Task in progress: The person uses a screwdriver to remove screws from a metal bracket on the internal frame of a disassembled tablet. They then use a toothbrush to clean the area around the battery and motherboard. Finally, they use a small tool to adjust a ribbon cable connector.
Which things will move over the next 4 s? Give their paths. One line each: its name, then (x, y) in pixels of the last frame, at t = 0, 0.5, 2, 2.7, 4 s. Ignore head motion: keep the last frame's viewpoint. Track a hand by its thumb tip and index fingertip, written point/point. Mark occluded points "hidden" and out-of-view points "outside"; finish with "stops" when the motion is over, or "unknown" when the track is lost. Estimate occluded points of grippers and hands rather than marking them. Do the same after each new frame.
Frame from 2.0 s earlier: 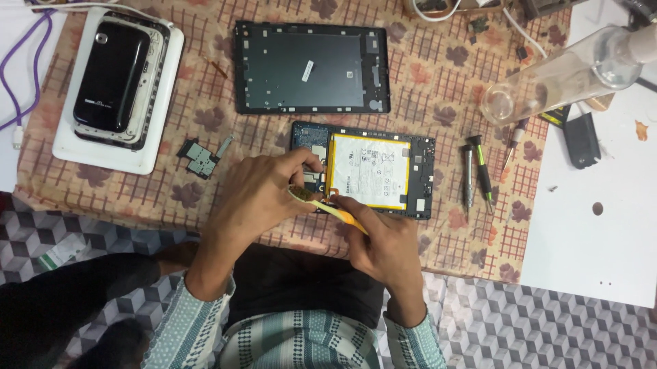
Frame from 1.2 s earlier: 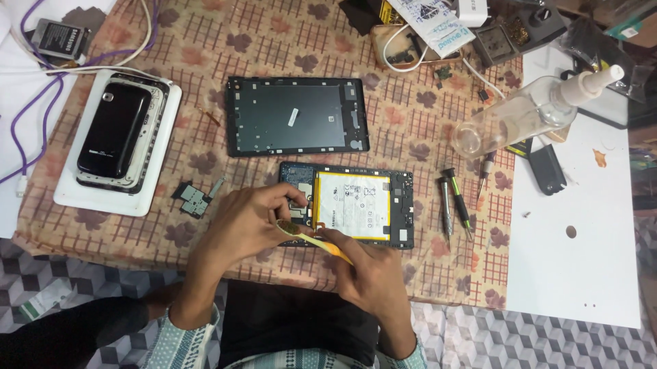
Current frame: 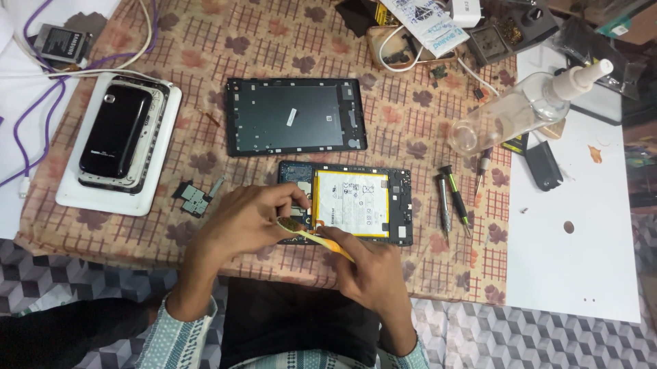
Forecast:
yellow and orange toothbrush: (319, 241) (318, 241) (317, 238) (336, 280) (318, 274)
right hand: (333, 255)/(326, 228) (333, 254)/(325, 227) (336, 254)/(335, 214) (348, 259)/(331, 227) (346, 266)/(323, 229)

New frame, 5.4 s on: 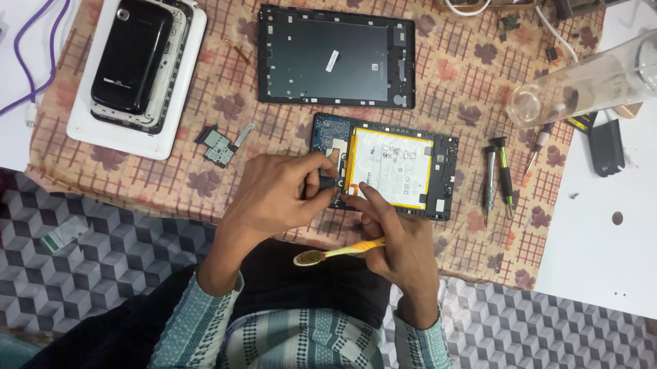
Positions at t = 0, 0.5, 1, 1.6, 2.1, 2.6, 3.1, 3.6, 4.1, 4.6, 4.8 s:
yellow and orange toothbrush: (351, 249) (337, 243) (336, 243) (516, 252) (499, 234) (437, 238) (406, 249) (402, 250) stops
silver screwdriver with black cap: (489, 182) (489, 182) (489, 182) (489, 182) (494, 181) (428, 212) (390, 211) stops
right hand: (375, 230)/(365, 182) (368, 240)/(354, 184) (362, 235)/(355, 188) (520, 188)/(511, 182) (502, 188)/(514, 179) (414, 221)/(421, 203) (377, 204)/(387, 203) (372, 207)/(384, 206) (372, 205)/(381, 206) stops

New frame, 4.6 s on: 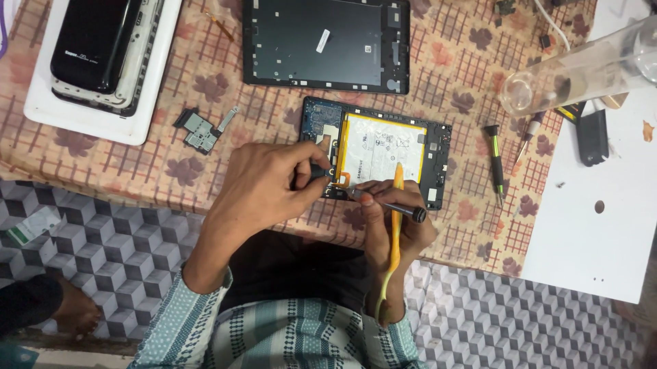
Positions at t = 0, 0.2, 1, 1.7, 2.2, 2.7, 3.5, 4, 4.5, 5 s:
silver screwdriver with black cap: (382, 202) (380, 201) (379, 202) (399, 204) (386, 200) (386, 201) (384, 200) (388, 201) (384, 198) (386, 191)
left hand: (319, 182)/(320, 170) (319, 182)/(320, 169) (318, 186)/(328, 167) (318, 183)/(324, 170) (318, 188)/(324, 178) (316, 188)/(324, 181) (315, 188)/(325, 177) (313, 188)/(321, 182) (310, 192)/(322, 185) (312, 194)/(323, 183)
right hand: (366, 194)/(376, 197) (365, 191)/(375, 195) (364, 193)/(373, 193) (383, 193)/(396, 194) (370, 191)/(383, 194) (369, 191)/(381, 193) (368, 191)/(380, 193) (370, 192)/(383, 194) (370, 188)/(381, 192) (367, 183)/(378, 185)

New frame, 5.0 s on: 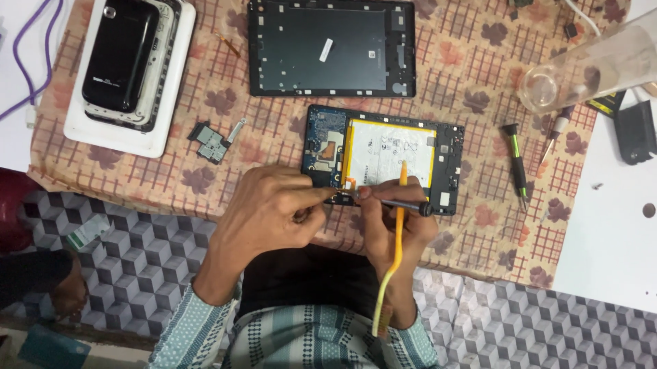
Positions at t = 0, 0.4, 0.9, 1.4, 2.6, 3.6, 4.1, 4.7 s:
yellow and orange toothbrush: (398, 246) (410, 245) (415, 260) (467, 243) (477, 137) stops
silver screwdriver with black cap: (386, 201) (397, 206) (399, 218) (456, 189) (458, 165) stops
purple screwdriver with white cap: (555, 131) (555, 131) (555, 131) (555, 131) (555, 131) (573, 201) (371, 209) (387, 202)
left hand: (315, 205)/(326, 195) (314, 205)/(323, 200) (320, 201)/(325, 187) (328, 205)/(324, 188) (324, 188)/(317, 182) (318, 192)/(318, 186) (308, 189)/(305, 164) (311, 199)/(316, 187)
right hand: (367, 193)/(378, 195) (381, 199)/(393, 197) (387, 213)/(412, 203) (450, 188)/(465, 164) (519, 185)/(543, 173) (571, 183)/(567, 192) (334, 206)/(341, 194) (345, 192)/(358, 178)

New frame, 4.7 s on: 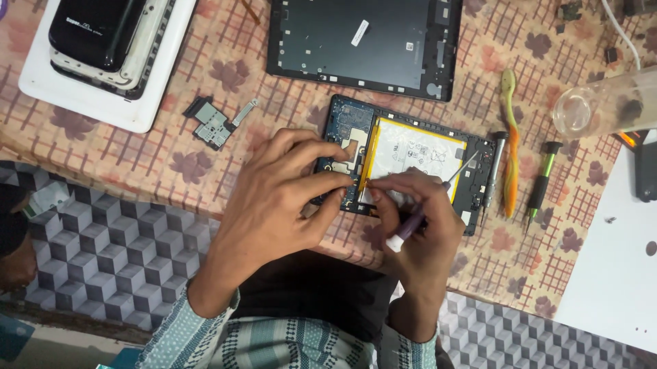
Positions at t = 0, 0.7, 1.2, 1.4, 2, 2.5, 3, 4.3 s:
purple screwdriver with white cap: (423, 210) (407, 219) (406, 221) (406, 222) (396, 230) (419, 240) (404, 243) (410, 242)
left hand: (335, 196)/(343, 182) (340, 187)/(336, 181) (341, 189)/(336, 181) (341, 196)/(339, 179) (344, 199)/(344, 182) (340, 195)/(348, 181) (342, 194)/(348, 181) (356, 200)/(358, 177)
right hand: (373, 192)/(394, 179) (371, 210)/(372, 197) (367, 226)/(375, 208) (365, 229)/(372, 209) (359, 235)/(361, 206) (413, 221)/(392, 206) (371, 228)/(380, 217) (379, 222)/(378, 217)

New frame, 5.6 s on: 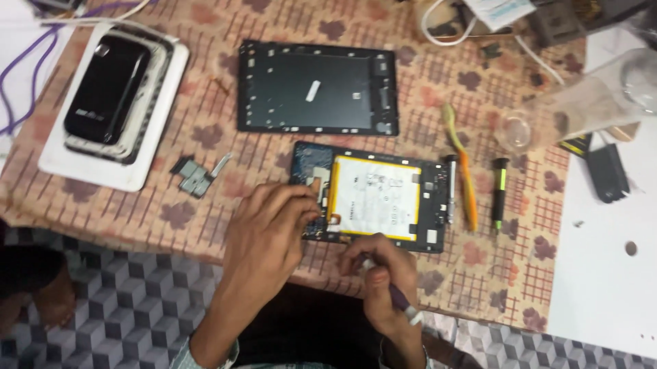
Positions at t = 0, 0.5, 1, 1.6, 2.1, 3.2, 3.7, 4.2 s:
purple screwdriver with white cap: (391, 287) (366, 272) (375, 276) (369, 274) (368, 275) (377, 268) stops
left hand: (309, 218)/(311, 208) (313, 219)/(314, 204) (315, 227)/(316, 207) (310, 228)/(318, 205) (315, 231)/(317, 204) (314, 227)/(316, 202) (315, 229)/(317, 206) (315, 237)/(316, 223)
right hand: (367, 259)/(351, 255) (346, 262)/(339, 247) (361, 267)/(347, 253) (354, 259)/(339, 252) (354, 264)/(340, 253) (363, 262)/(345, 257) stops

